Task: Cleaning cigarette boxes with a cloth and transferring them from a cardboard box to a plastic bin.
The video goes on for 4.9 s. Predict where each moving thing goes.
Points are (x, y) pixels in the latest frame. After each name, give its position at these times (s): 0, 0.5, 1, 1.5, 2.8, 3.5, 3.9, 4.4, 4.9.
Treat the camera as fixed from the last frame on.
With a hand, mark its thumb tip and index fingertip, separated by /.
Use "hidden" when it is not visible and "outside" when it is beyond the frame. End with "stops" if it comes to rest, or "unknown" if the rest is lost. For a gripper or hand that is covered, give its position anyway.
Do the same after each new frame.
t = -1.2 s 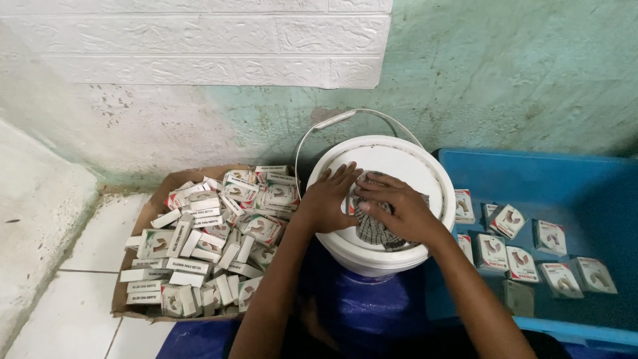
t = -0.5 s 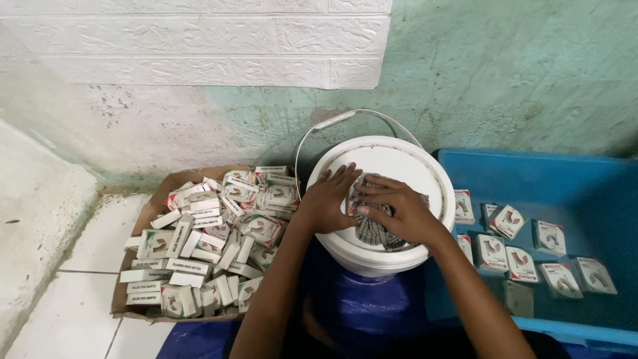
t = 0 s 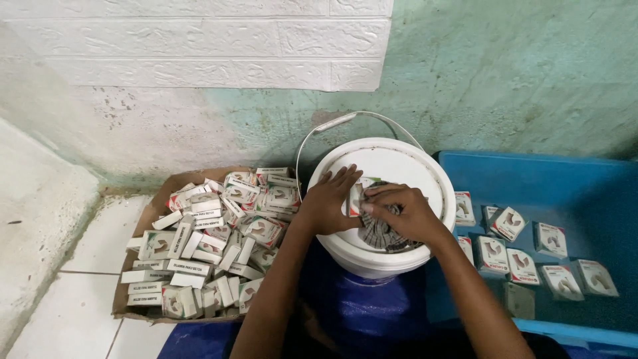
grey striped cloth: (387, 221) (387, 215) (388, 221) (390, 218) (395, 220) (422, 224) stops
left hand: (362, 222)/(362, 173) (360, 222)/(361, 172) (361, 222)/(362, 172) (359, 224)/(362, 173) (362, 224)/(362, 172) (374, 225)/(362, 172) (374, 227)/(362, 169) (363, 197)/(370, 172) (361, 205)/(365, 187)
right hand: (368, 208)/(368, 214) (361, 207)/(361, 198) (364, 211)/(365, 216) (365, 209)/(362, 206) (370, 211)/(369, 216) (400, 197)/(382, 174) (372, 217)/(372, 170) (364, 212)/(370, 168) (379, 196)/(371, 183)

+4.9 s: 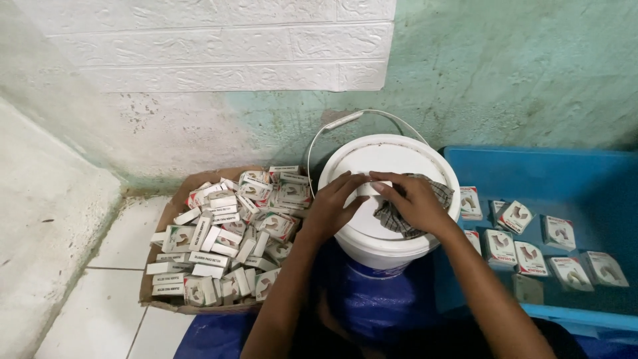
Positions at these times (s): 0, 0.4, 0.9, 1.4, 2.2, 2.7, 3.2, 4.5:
grey striped cloth: (414, 206) (414, 206) (391, 183) (385, 178) (381, 182) (383, 184) (382, 185) (391, 180)
left hand: (365, 198)/(368, 180) (372, 215)/(364, 176) (369, 217)/(363, 171) (370, 218)/(360, 167) (377, 219)/(360, 170) (379, 217)/(361, 168) stops
right hand: (381, 188)/(374, 176) (377, 216)/(365, 201) (399, 171)/(396, 155) (366, 197)/(368, 186) (368, 199)/(364, 191) (372, 195)/(366, 186) (368, 205)/(369, 204) (376, 189)/(374, 185)

